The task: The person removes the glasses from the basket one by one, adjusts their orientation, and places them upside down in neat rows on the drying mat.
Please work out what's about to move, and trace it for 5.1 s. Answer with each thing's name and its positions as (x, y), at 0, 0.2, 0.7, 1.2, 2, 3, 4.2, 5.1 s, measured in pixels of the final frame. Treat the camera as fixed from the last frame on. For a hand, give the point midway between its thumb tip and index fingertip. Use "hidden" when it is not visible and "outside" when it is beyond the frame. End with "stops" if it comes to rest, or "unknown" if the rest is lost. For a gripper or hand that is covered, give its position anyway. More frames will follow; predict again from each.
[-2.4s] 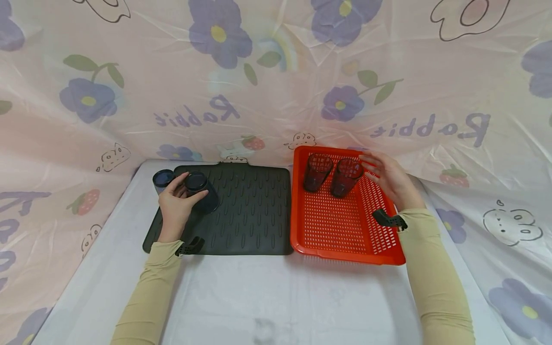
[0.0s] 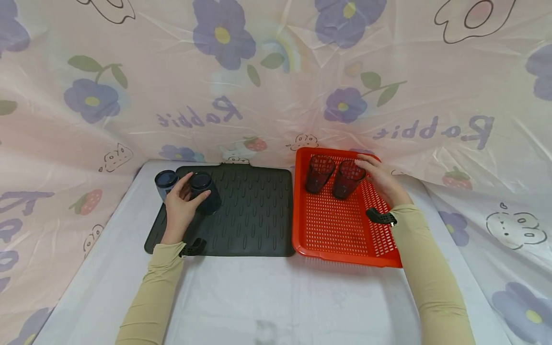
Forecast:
dark translucent glass: (348, 179) (348, 179) (347, 179) (348, 180) (349, 182) (351, 191) (342, 186) (328, 179)
right hand: (360, 157) (356, 162) (354, 168) (354, 169) (355, 171) (358, 179) (352, 172) (341, 166)

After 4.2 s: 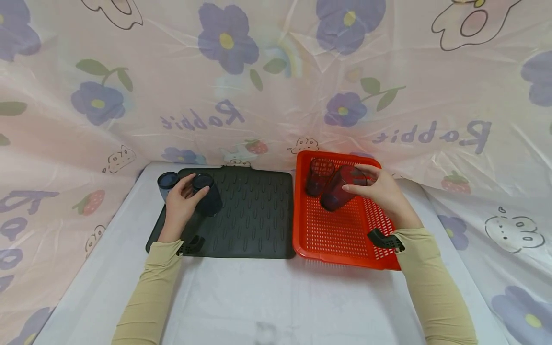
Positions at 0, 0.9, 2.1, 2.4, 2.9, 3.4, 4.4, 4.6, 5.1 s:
dark translucent glass: (342, 188) (328, 181) (292, 182) (287, 183) (281, 184) (276, 185) (275, 187) stops
left hand: (202, 180) (201, 181) (199, 187) (199, 188) (211, 190) (235, 192) (261, 195) (262, 195) (255, 189)
right hand: (352, 175) (341, 168) (312, 168) (308, 169) (302, 171) (298, 174) (297, 177) (297, 178) (296, 183)

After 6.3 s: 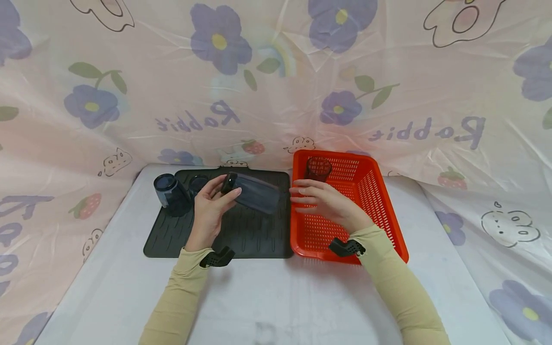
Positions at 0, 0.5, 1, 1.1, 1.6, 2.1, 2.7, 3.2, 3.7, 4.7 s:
dark translucent glass: (252, 193) (245, 196) (237, 199) (236, 200) (232, 199) (231, 199) (231, 199) (232, 197) stops
left hand: (234, 183) (228, 186) (224, 190) (224, 190) (222, 188) (223, 187) (228, 188) (232, 187) stops
right hand: (300, 186) (317, 179) (329, 179) (331, 178) (339, 177) (346, 174) (351, 166) (346, 161) (344, 160) (331, 157)

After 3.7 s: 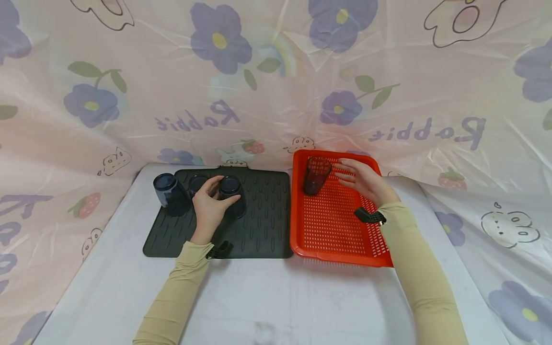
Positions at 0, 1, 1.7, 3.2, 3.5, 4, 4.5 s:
right hand: (344, 160) (331, 157) (327, 158) (322, 167) (322, 168) stops

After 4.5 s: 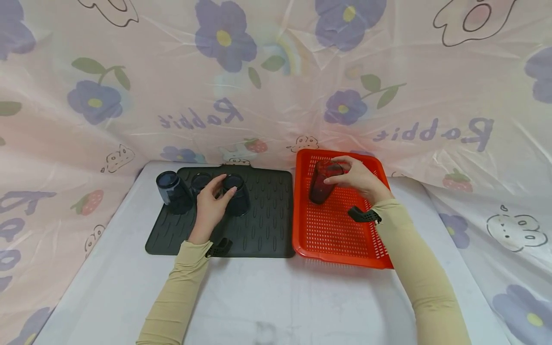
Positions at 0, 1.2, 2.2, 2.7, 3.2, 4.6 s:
dark translucent glass: (325, 182) (324, 173) (304, 173) (290, 179) (281, 184) (274, 189)
left hand: (232, 181) (230, 183) (228, 186) (228, 189) (228, 193) (259, 194)
right hand: (330, 170) (338, 161) (324, 161) (312, 166) (304, 171) (296, 178)

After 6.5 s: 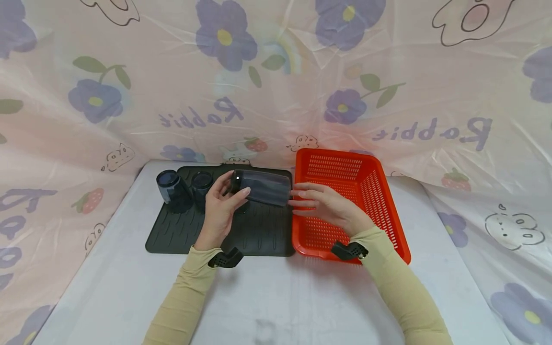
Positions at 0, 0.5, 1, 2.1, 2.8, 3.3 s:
left hand: (243, 181) (236, 180) (240, 178) (253, 182) (266, 186) (270, 188)
right hand: (298, 190) (308, 187) (320, 183) (336, 186) stops

